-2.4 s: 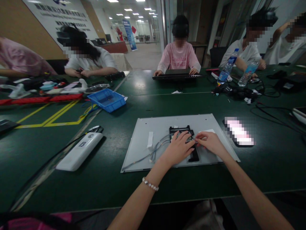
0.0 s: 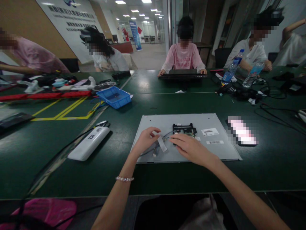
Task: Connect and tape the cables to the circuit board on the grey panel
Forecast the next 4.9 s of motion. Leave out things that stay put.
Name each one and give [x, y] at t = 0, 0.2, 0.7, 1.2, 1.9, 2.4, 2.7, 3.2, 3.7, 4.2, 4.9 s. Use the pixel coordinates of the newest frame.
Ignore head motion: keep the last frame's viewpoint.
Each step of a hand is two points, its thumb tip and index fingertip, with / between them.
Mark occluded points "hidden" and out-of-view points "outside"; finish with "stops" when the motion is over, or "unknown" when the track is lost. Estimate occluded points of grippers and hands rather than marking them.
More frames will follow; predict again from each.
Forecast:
long white tape strip: [161, 142] [160, 141] [161, 143] [161, 145] [163, 147] [162, 144] [162, 145] [160, 140] [161, 138] [156, 134] [156, 134]
small white tape piece: [198, 139] [198, 139] [198, 139] [198, 139] [198, 139] [198, 139] [198, 139] [197, 137] [202, 132] stops
left hand: [159, 135]/[161, 132] [157, 135]/[159, 130] [160, 144]/[163, 140] [159, 140]/[161, 139] [161, 142]/[162, 139] [164, 148]/[162, 141] [166, 147]/[163, 140] [166, 154]/[166, 151] [160, 147]/[163, 147] [155, 143]/[157, 143] [158, 140]/[157, 140]
right hand: [179, 148]/[168, 141] [169, 155]/[160, 150] [161, 168]/[159, 155] [156, 185]/[158, 158] [161, 178]/[161, 160] [204, 130]/[200, 128] [201, 129]/[199, 129] [200, 140]/[197, 137] [205, 131]/[205, 132] [206, 128]/[204, 124] [181, 123]/[179, 124]

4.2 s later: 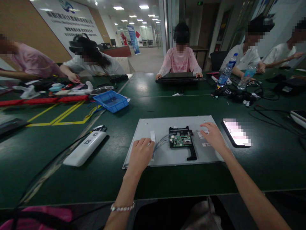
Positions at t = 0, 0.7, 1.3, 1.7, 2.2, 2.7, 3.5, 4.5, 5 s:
small white tape piece: [175, 128] [177, 127] [194, 126] [194, 125] [194, 125] [194, 125] [183, 122] [174, 127] [174, 127]
left hand: [152, 147]/[154, 147] [154, 144]/[153, 145] [154, 142]/[155, 142] [168, 123]/[170, 119] [175, 144]/[175, 125] [175, 149]/[174, 124] stops
right hand: [202, 131]/[200, 127] [177, 127]/[176, 127] [200, 128]/[193, 126] [202, 134]/[199, 129] [205, 131]/[203, 131] [204, 127]/[201, 122] [185, 123]/[182, 124] [177, 129]/[174, 130] [177, 128]/[174, 129]

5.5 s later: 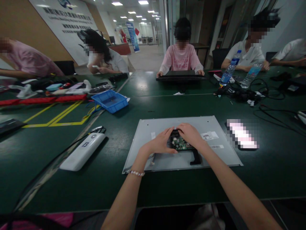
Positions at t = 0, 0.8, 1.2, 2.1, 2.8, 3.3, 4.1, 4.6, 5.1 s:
long white tape strip: [153, 137] [154, 140] [154, 141] [158, 147] [160, 148] [161, 152] [160, 150] stops
left hand: [177, 153]/[175, 127] [152, 134]/[155, 128] [152, 136]/[154, 136] [155, 138]/[156, 133] [158, 152]/[161, 146] [160, 149]/[160, 145] [156, 144]/[158, 143] [153, 138]/[155, 138] [159, 133]/[161, 133]
right hand: [180, 130]/[176, 129] [181, 132]/[177, 131] [175, 139]/[171, 139] [167, 157]/[162, 155] [165, 160]/[164, 159] [166, 164]/[170, 165] [166, 164]/[170, 165] [165, 161]/[167, 162] [208, 132]/[204, 128]

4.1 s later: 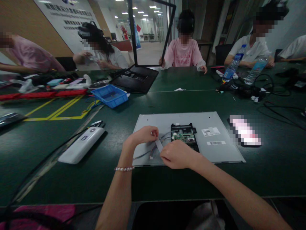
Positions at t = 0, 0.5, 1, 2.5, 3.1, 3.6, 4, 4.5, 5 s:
long white tape strip: [159, 145] [157, 141] [158, 143] [161, 148] [158, 141] [151, 136] stops
small white tape piece: [177, 125] [177, 125] [177, 125] [181, 119] stops
left hand: [155, 139]/[157, 138] [152, 133]/[154, 133] [158, 127]/[160, 128] [176, 120]/[177, 121] [153, 134]/[158, 135] [153, 126]/[155, 124] [175, 126]/[176, 120] [181, 130]/[178, 120] [180, 130]/[177, 120]
right hand: [164, 158]/[168, 160] [163, 155]/[165, 157] [209, 127]/[204, 123] [212, 128]/[207, 127] [212, 129]/[207, 128] [212, 129]/[208, 128] [209, 128]/[204, 127] [208, 131]/[203, 129] [210, 126]/[205, 124]

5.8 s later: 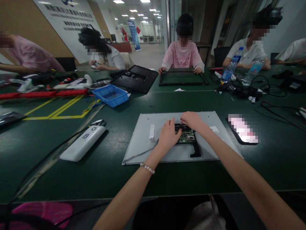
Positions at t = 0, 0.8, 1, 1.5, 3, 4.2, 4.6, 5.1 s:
left hand: [180, 129]/[175, 119] [179, 129]/[175, 119] [180, 129]/[175, 119] [180, 129]/[175, 119] [188, 133]/[193, 128] [194, 142]/[198, 140] [195, 143]/[199, 140] [193, 138]/[199, 130]
right hand: [183, 120]/[183, 122] [180, 123]/[178, 125] [180, 124]/[178, 126] [181, 124]/[178, 126] [205, 132]/[201, 131] [202, 136]/[198, 135] stops

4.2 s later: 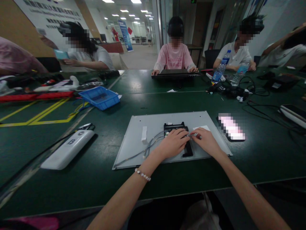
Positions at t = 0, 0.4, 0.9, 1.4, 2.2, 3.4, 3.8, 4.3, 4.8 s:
left hand: [186, 143]/[190, 141] [187, 144]/[191, 141] [185, 139]/[190, 131] [172, 127]/[175, 123] [172, 118]/[173, 120] [170, 125]/[171, 121] [169, 120]/[170, 120] stops
right hand: [194, 137]/[190, 136] [194, 138]/[190, 137] [194, 137]/[190, 136] [197, 134]/[192, 133] [207, 132]/[201, 130] [206, 132]/[200, 130] [206, 132]/[200, 130] [201, 134]/[199, 130] [201, 133]/[199, 131]

